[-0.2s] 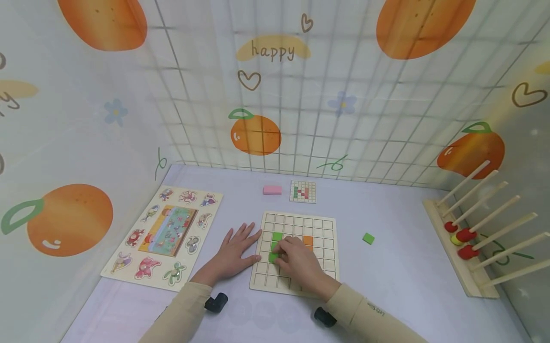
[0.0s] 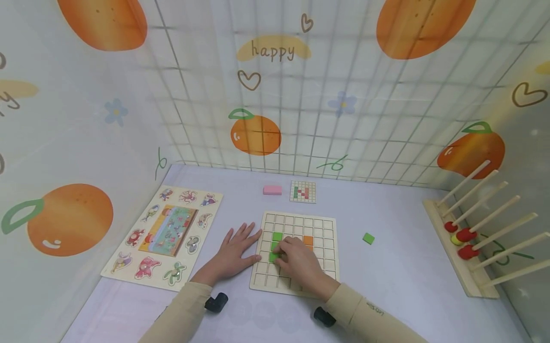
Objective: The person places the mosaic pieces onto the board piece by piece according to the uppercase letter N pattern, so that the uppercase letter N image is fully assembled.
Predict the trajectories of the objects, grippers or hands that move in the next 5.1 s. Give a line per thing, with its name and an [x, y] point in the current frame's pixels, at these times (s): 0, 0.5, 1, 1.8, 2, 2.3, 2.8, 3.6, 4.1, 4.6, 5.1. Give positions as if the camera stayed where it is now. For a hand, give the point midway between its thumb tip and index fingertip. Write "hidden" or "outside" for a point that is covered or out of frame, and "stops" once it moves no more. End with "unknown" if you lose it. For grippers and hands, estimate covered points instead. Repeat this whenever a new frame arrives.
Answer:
green square mosaic tile: [368, 238] [368, 238] [368, 238] [368, 238] [368, 238] [369, 237] [370, 236] [356, 248] [356, 249] [351, 249] [339, 253]
right hand: [272, 257] [272, 258] [277, 255] [318, 249] [333, 246] [353, 241] [366, 237] [355, 248] [354, 249] [351, 248] [339, 251]

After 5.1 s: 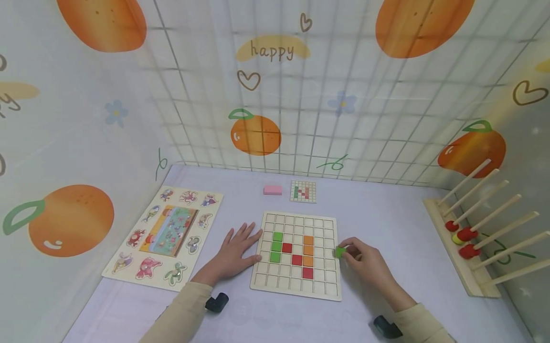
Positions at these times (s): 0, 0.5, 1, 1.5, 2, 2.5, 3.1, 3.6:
green square mosaic tile: [339, 252] [322, 257] [302, 261] [283, 264] [275, 268] stops
right hand: [339, 251] [321, 256] [301, 261] [282, 263] [274, 268] stops

